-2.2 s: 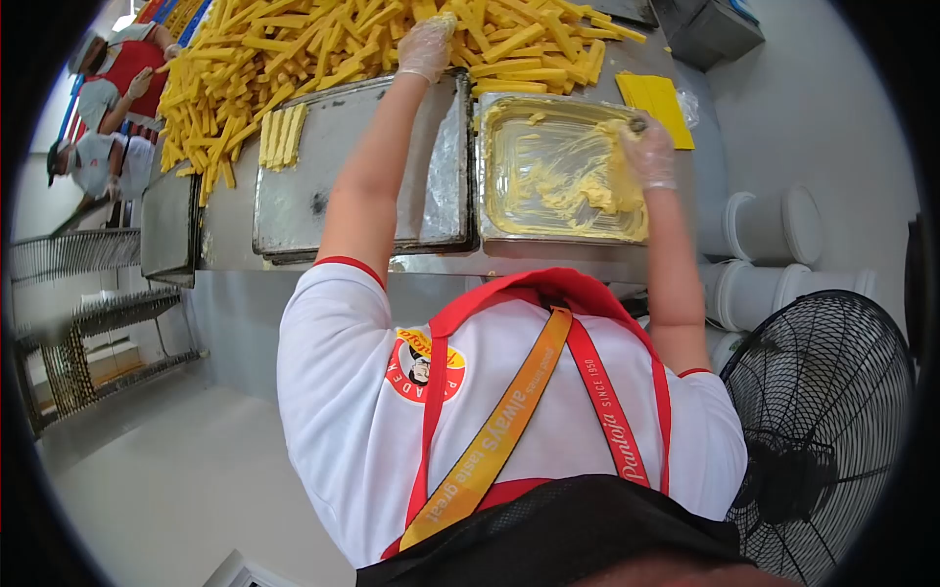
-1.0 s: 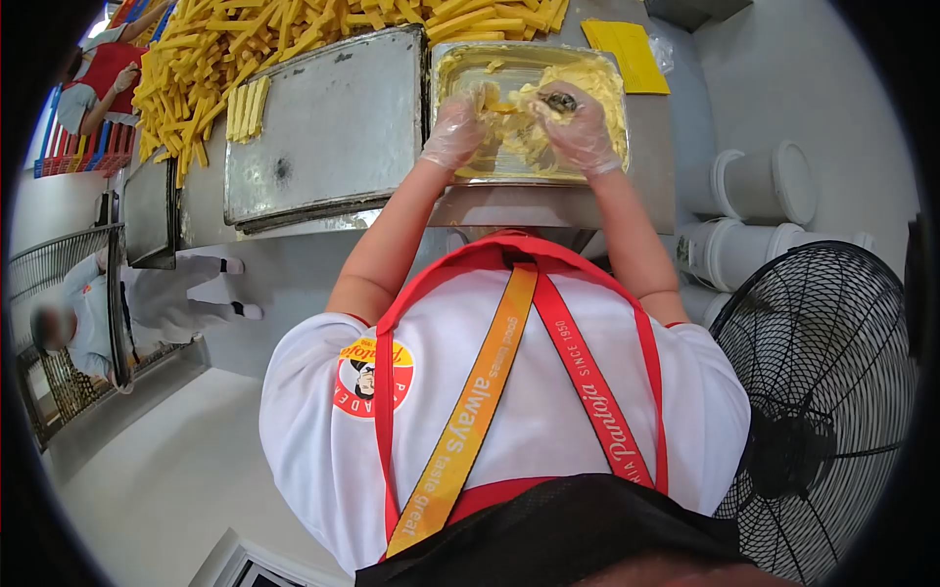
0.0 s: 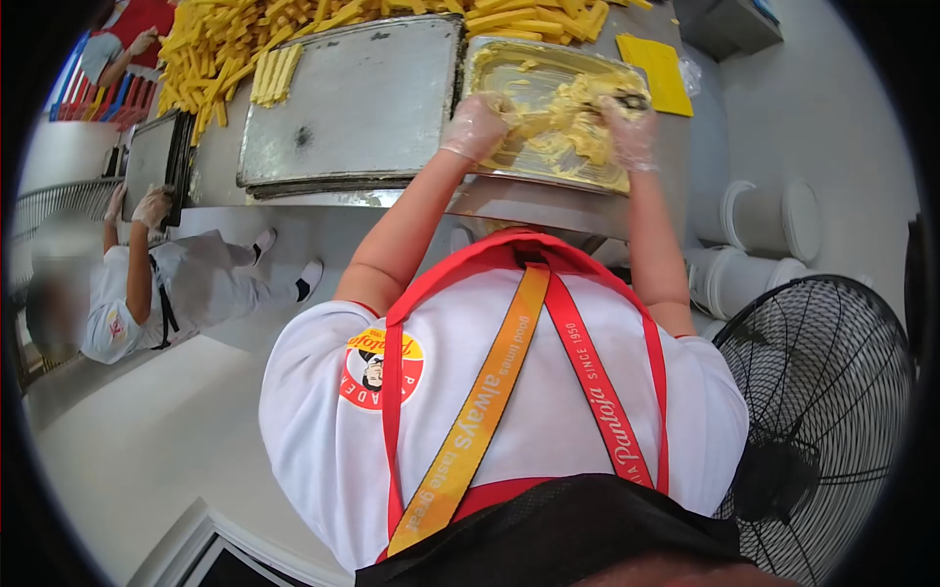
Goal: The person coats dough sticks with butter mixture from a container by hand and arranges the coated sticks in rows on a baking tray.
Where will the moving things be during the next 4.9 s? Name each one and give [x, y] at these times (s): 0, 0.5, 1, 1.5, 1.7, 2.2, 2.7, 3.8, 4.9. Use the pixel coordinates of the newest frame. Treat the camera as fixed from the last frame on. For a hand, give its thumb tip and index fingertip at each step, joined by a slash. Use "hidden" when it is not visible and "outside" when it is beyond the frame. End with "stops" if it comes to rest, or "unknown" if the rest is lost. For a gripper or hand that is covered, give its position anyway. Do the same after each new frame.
metal-handled spreader: [626, 103] [628, 111] [599, 92] [643, 73] [605, 87] [646, 84] [605, 91] [615, 96] [629, 78]
yellow dough stick: [529, 117] [298, 65] stops
yellow dough stick: hidden hidden hidden hidden hidden [537, 63] [548, 102] [533, 112] [529, 111]
left hand: [511, 124]/[508, 114] [296, 85]/[290, 86] [307, 81]/[286, 75] [485, 29]/[481, 16] [475, 18]/[470, 8] [516, 67]/[514, 58] [522, 109]/[522, 86] [519, 118]/[509, 110] [491, 112]/[501, 97]
right hand: [601, 99]/[607, 94] [606, 105]/[610, 100] [573, 96]/[578, 95] [621, 76]/[636, 73] [588, 92]/[599, 79] [623, 86]/[630, 79] [585, 93]/[592, 84] [589, 93]/[594, 88] [601, 81]/[600, 75]

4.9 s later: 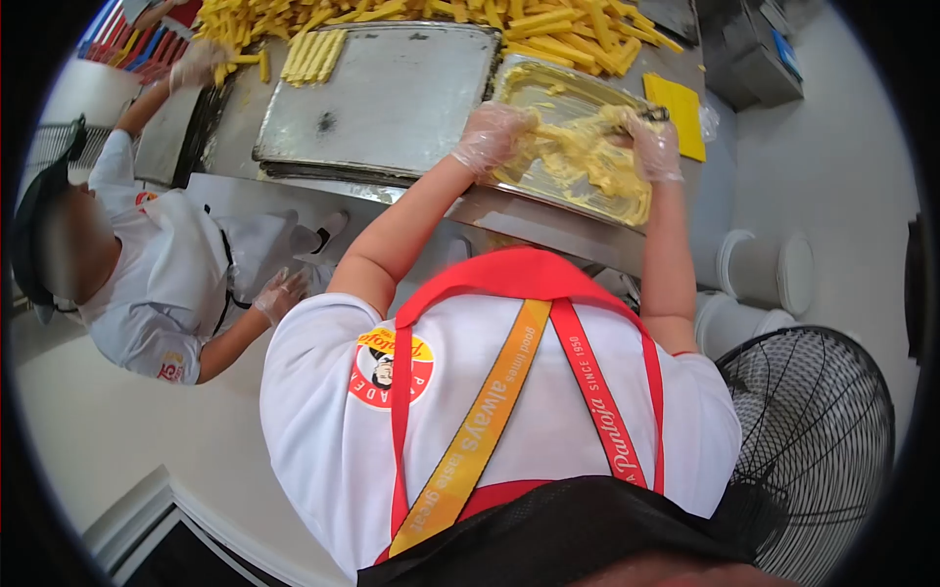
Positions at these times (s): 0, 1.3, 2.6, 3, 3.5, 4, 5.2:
metal-handled spreader: [651, 116] [640, 105] [646, 134] [654, 133] [646, 126] [633, 141] [658, 141]
yellow dough stick: [552, 134] [342, 53] stops
yellow dough stick: hidden hidden [575, 126] [572, 129] [567, 126] [565, 128] [369, 42]
left hand: [515, 129]/[527, 116] [526, 28]/[519, 16] [550, 128]/[559, 113] [545, 122]/[553, 101] [538, 125]/[541, 105] [542, 132]/[537, 125] [363, 72]/[356, 68]
right hand: [624, 115]/[624, 109] [615, 106]/[628, 107] [619, 128]/[629, 120] [632, 125]/[639, 118] [624, 123]/[630, 121] [608, 139]/[614, 130] [636, 130]/[641, 130]

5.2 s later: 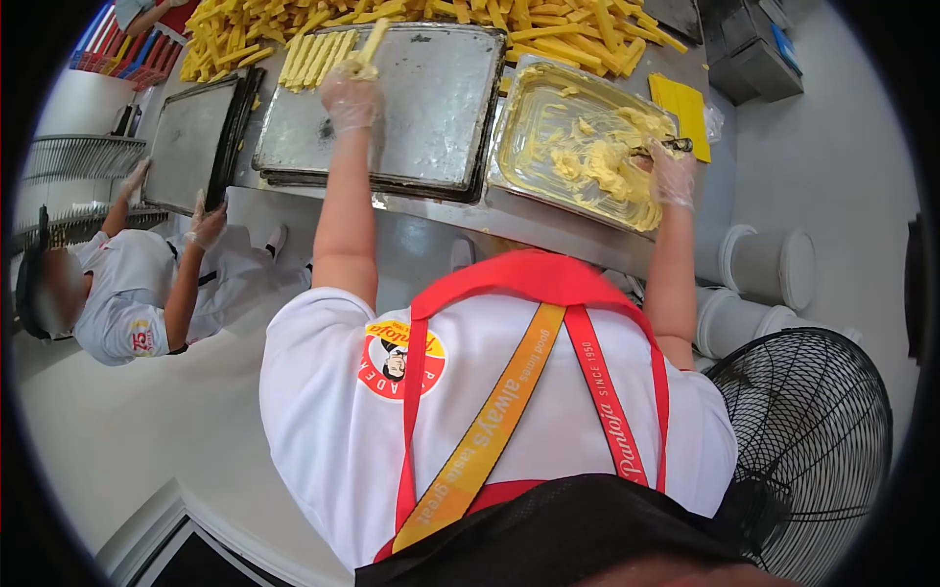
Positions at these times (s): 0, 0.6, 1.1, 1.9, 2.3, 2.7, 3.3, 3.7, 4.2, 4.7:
metal-handled spreader: [670, 147] [639, 131] [671, 123] [683, 141] [664, 157] [653, 153] [636, 159] [671, 157] [669, 165] [614, 173]
yellow dough stick: hidden hidden hidden [552, 71] [572, 153] [568, 151] [571, 156] [585, 149] [414, 56] [369, 53]
left hand: [366, 75]/[359, 71] [361, 74]/[346, 65] [490, 16]/[489, 2] [521, 79]/[521, 73] [546, 158]/[552, 143] [551, 154]/[557, 127] [549, 156]/[545, 151] [552, 157]/[568, 148] [415, 80]/[408, 72] [368, 74]/[353, 71]
right hand: [648, 136]/[652, 135] [616, 131]/[623, 128] [641, 121]/[652, 124] [665, 139]/[680, 134] [645, 154]/[651, 152] [623, 148]/[628, 143] [620, 157]/[627, 148] [647, 147]/[651, 139] [646, 157]/[650, 151] [594, 180]/[602, 165]

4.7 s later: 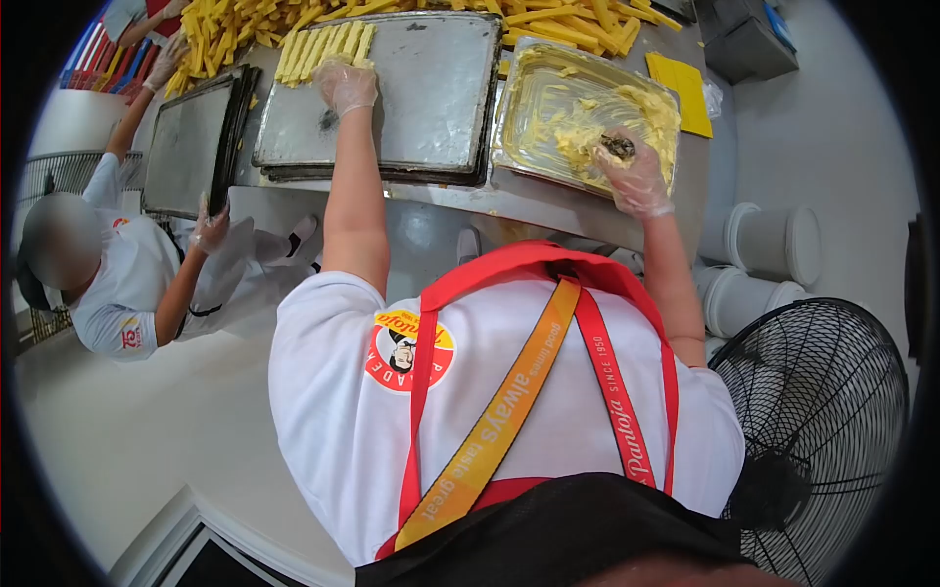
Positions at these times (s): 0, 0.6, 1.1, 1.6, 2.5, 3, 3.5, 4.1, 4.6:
metal-handled spreader: [618, 147] [682, 114] [687, 106] [679, 127] [652, 112] [656, 118] [654, 98] [655, 116] [640, 107]
yellow dough stick: hidden hidden hidden [571, 101] [568, 107] [568, 113] [571, 118] [377, 46] [380, 47]
left hand: [363, 66]/[348, 64] [515, 21]/[517, 10] [526, 15]/[526, 0] [543, 104]/[545, 91] [544, 113]/[542, 100] [547, 114]/[547, 104] [534, 123]/[548, 120] [369, 70]/[361, 69] [360, 81]/[352, 77]
right hand: [598, 154]/[605, 140] [658, 111]/[665, 111] [668, 103]/[677, 97] [663, 125]/[673, 120] [628, 109]/[631, 102] [634, 115]/[641, 111] [631, 94]/[630, 91] [632, 111]/[638, 105] [612, 108]/[618, 108]

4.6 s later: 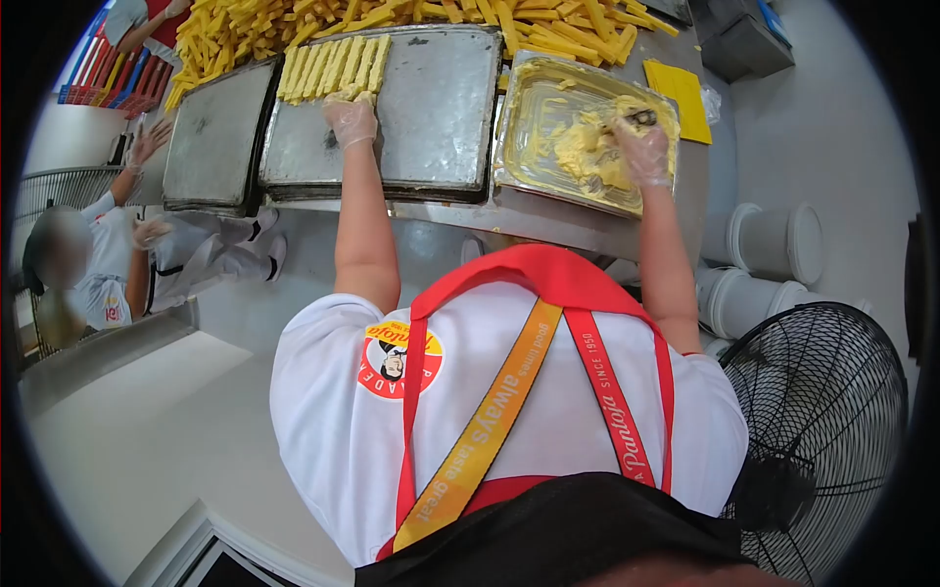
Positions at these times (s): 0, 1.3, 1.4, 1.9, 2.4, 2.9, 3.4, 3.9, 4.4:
metal-handled spreader: [640, 119] [674, 156] [682, 162] [673, 129] [663, 127] [664, 145] [667, 131] [652, 130] [652, 142]
yellow dough stick: hidden [532, 34] [558, 54] [573, 136] [574, 136] [573, 137] [580, 125] [557, 135] [395, 59]
left hand: [361, 97]/[354, 93] [557, 36]/[544, 36] [565, 71]/[556, 61] [564, 149]/[563, 128] [556, 143]/[554, 118] [558, 143]/[555, 113] [543, 145]/[563, 118] [539, 134]/[536, 124] [385, 85]/[379, 81]
right hand: [613, 121]/[619, 120] [657, 156]/[666, 152] [663, 165]/[670, 159] [656, 125]/[668, 117] [642, 121]/[650, 118] [636, 139]/[642, 133] [645, 123]/[645, 115] [625, 128]/[632, 119] [629, 136]/[639, 131]

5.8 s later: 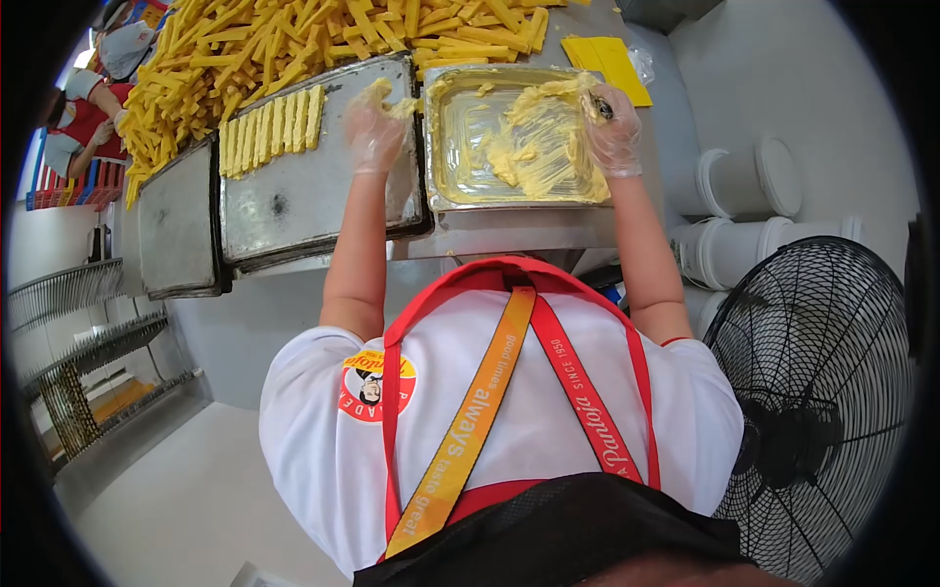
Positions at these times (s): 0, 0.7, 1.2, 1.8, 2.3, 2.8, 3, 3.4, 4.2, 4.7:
metal-handled spreader: [601, 107] [620, 98] [603, 89] [576, 117] [580, 118] [565, 120] [591, 112] [593, 124] [558, 92] [589, 96]
yellow dough stick: hidden hidden [485, 111] [489, 149] [492, 148] [486, 149] [474, 151] [330, 111] stops
left hand: [410, 105]/[386, 89] [433, 25]/[426, 6] [467, 116]/[463, 108] [471, 160]/[463, 131] [473, 163]/[459, 135] [466, 168]/[459, 153] [451, 158]/[445, 148] [334, 132]/[323, 134] [315, 54]/[307, 41] [312, 33]/[310, 28]
right hand: [580, 99]/[591, 88] [587, 97]/[597, 93] [577, 90]/[589, 85] [543, 128]/[549, 116] [554, 123]/[563, 118] [538, 129]/[540, 122] [558, 123]/[564, 114] [566, 126]/[571, 116] [535, 96]/[542, 89] [566, 95]/[576, 87]

